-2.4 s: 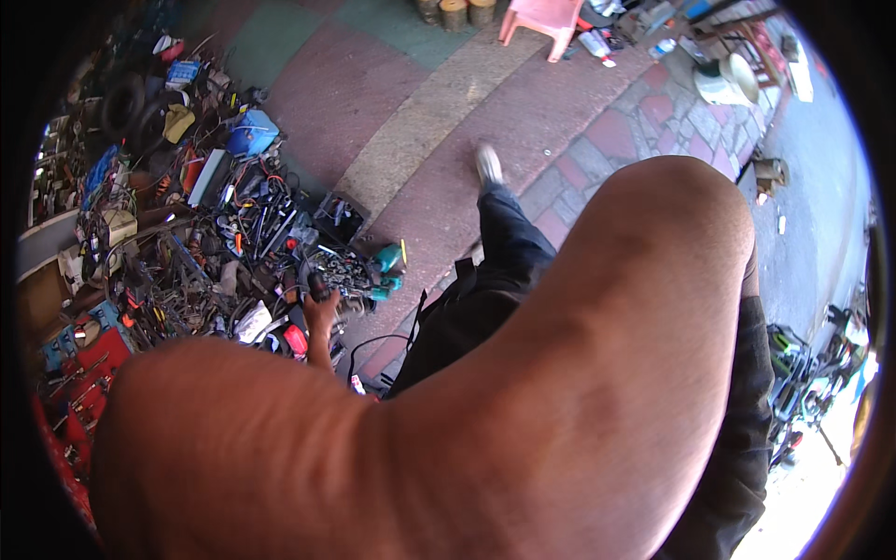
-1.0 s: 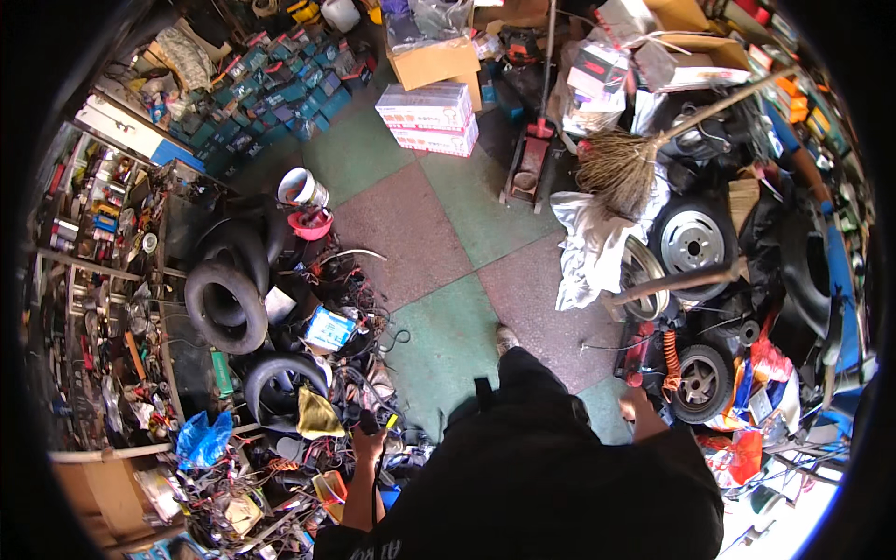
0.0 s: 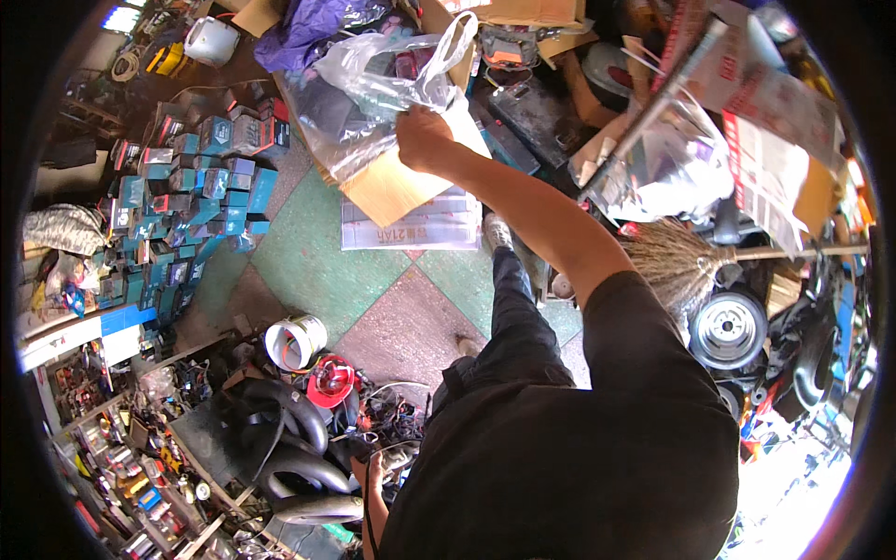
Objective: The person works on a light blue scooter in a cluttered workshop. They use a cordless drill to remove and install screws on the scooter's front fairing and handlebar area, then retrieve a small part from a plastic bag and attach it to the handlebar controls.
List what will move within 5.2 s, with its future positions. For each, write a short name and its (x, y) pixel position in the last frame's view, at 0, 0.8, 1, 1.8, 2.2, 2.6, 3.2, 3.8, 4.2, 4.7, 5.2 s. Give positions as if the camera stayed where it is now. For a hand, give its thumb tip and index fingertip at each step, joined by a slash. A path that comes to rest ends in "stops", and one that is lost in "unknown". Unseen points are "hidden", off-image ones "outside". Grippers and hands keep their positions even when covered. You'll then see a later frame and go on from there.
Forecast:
cordless drill: (363, 451) (326, 425) (309, 395) (272, 347) (299, 307) (437, 326) (656, 415) (670, 460) (682, 474) (657, 510) hidden
translucent plastic bag with red contents: (392, 73) (381, 36) (363, 40) (297, 94) (548, 539) outside outside outside outside outside hidden
left hand: (380, 452)/(368, 453) (342, 429)/(337, 436) (325, 400)/(322, 408) (280, 358)/(270, 355) (312, 308)/(309, 292) (432, 339)/(436, 318) (646, 424)/(655, 407) (662, 467)/(669, 456) (673, 480)/(686, 468) (647, 516)/(659, 505) (648, 530)/(660, 520)
right hand: (406, 146)/(408, 129) (406, 54)/(390, 56) (400, 18)/(388, 37) outside unknown

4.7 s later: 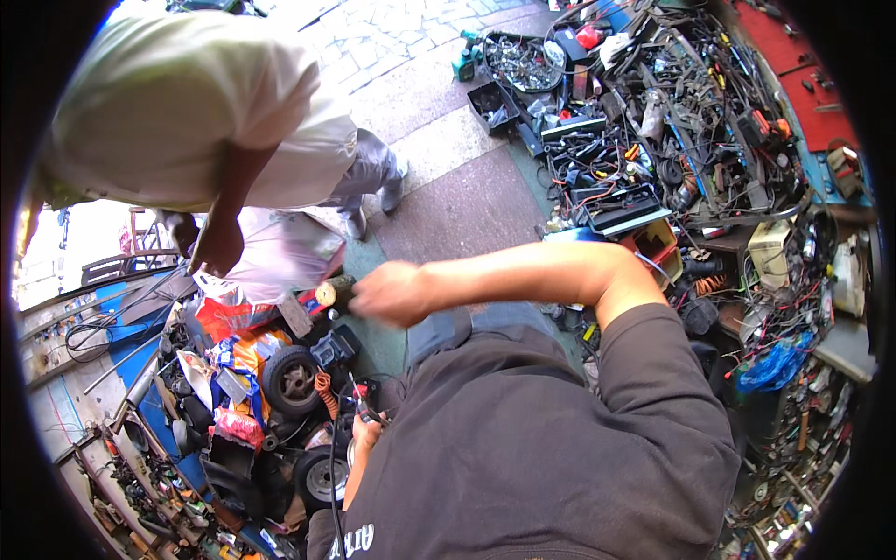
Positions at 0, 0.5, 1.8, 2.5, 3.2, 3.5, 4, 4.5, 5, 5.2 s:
cordless drill: (367, 412) hidden (288, 19) outside outside outside outside outside outside outside
left hand: (383, 415)/(367, 415) (360, 344)/(341, 349) (293, 11)/(280, 18) outside outside outside outside outside outside unknown
right hand: (392, 311)/(387, 306) (589, 142)/(588, 145) outside outside outside outside outside outside outside outside

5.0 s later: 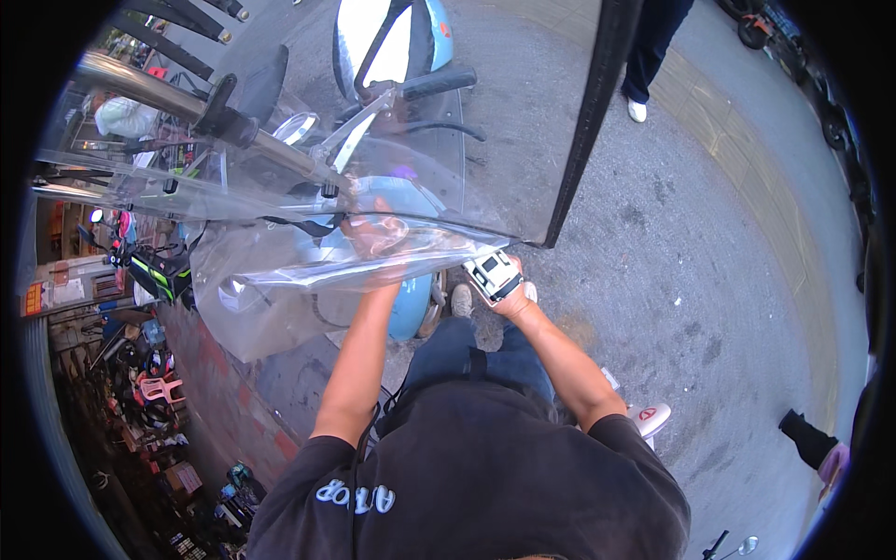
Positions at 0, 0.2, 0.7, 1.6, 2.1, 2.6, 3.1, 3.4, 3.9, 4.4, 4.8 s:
cordless drill: (490, 272) (458, 271) (458, 239) (462, 226) (454, 227) (452, 224) (451, 220) (451, 221) (451, 223) (448, 227) (473, 232)
left hand: (389, 202)/(364, 188) (393, 215)/(367, 196) (419, 261)/(402, 226) (387, 249)/(373, 217) (404, 277)/(393, 240) (413, 279)/(393, 244) (416, 271)/(358, 222) (417, 274)/(351, 228) (416, 279)/(359, 229) (407, 266)/(377, 233) (375, 172)/(348, 158)
right hand: (469, 281)/(466, 269) (430, 276)/(426, 260) (415, 267)/(416, 252) (413, 259)/(417, 244) (426, 257)/(429, 243) (437, 265)/(441, 250) (432, 253)/(436, 238) (437, 251)/(440, 236) (436, 250)/(439, 235) (438, 242)/(439, 228) (460, 239)/(455, 229)

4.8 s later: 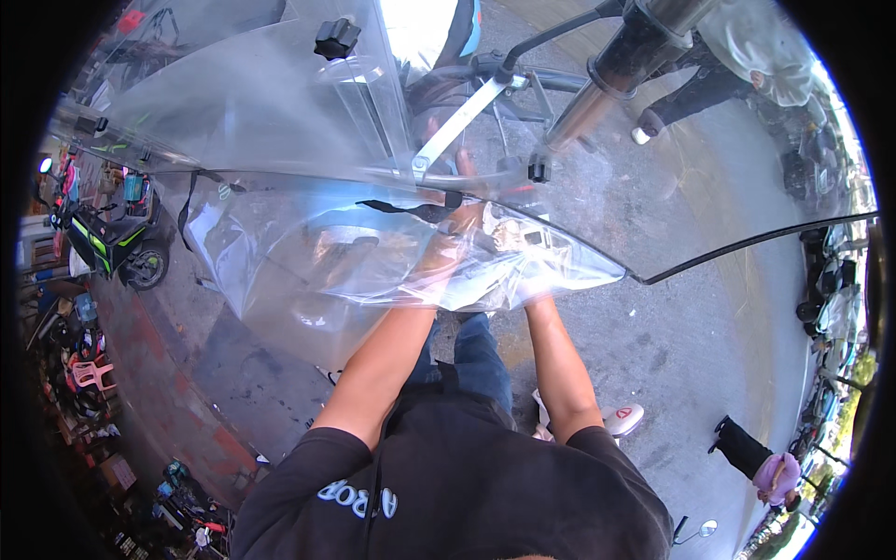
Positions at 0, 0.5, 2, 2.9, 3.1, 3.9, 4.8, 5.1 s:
cordless drill: (518, 235) (527, 248) (443, 196) (430, 186) (431, 185) (438, 186) (444, 196) (450, 196)
left hand: (453, 153)/(423, 129) (435, 109)/(444, 90) (433, 47)/(441, 51) (447, 41)/(454, 36) (447, 49)/(457, 42) (433, 70)/(439, 55) (439, 75)/(428, 94) (437, 84)/(427, 96)
right hand: (504, 240)/(497, 228) (507, 256)/(504, 243) (438, 220)/(455, 203) (428, 206)/(440, 193) (427, 204)/(441, 193) (437, 206)/(455, 188) (441, 216)/(465, 192) (444, 218)/(466, 196)

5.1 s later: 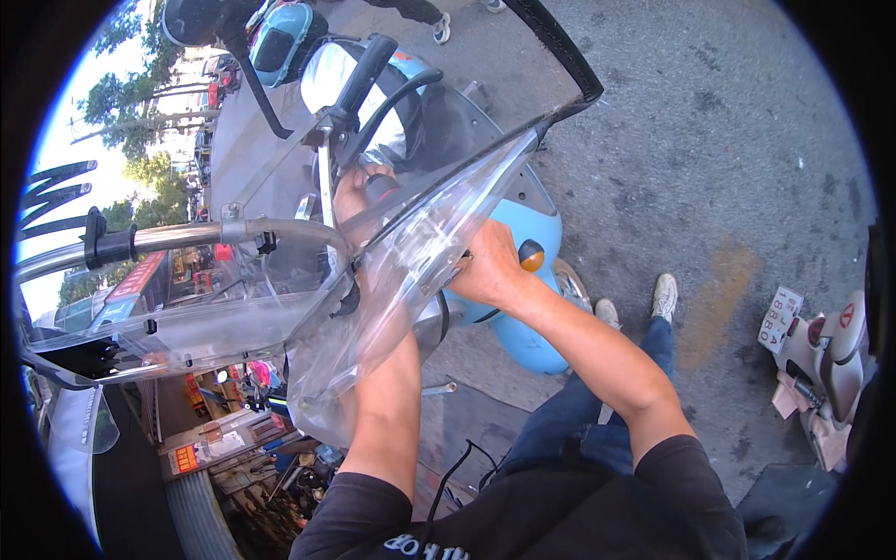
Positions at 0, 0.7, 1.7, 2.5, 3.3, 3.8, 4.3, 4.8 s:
cordless drill: (424, 241) (435, 231) (505, 276) (735, 169) outside outside outside (391, 14)
left hand: (353, 167)/(355, 183) (348, 160)/(364, 180) (393, 177)/(411, 178) (598, 94)/(612, 89) outside outside (396, 16)/(397, 4) (399, 91)/(400, 69)
right hand: (440, 262)/(438, 228) (446, 259)/(443, 230) (510, 295)/(511, 254) (726, 198)/(715, 151) outside outside outside (429, 15)/(413, 25)

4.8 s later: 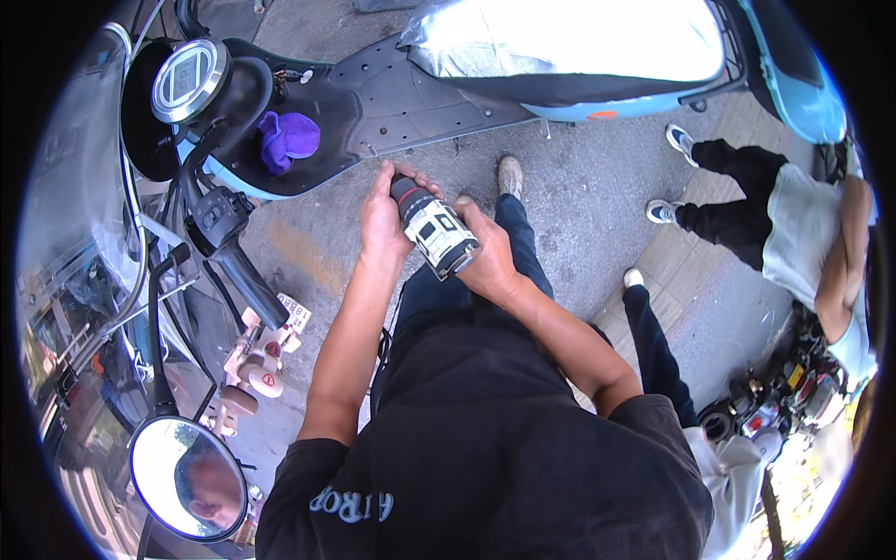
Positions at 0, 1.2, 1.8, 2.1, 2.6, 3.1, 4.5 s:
cordless drill: (435, 230) (410, 129) (405, 126) (404, 123) (395, 97) (394, 87) hidden
left hand: (384, 162)/(406, 175) (374, 113)/(393, 117) (393, 107)/(395, 116) (383, 100)/(393, 113) (360, 111)/(351, 113) (408, 194)/(412, 193) (269, 191)/(272, 181)
right hand: (441, 242)/(450, 216) (419, 174)/(422, 147) (418, 162)/(419, 139) (417, 149)/(417, 128) (421, 114)/(417, 95) (408, 144)/(411, 131) (243, 116)/(241, 159)

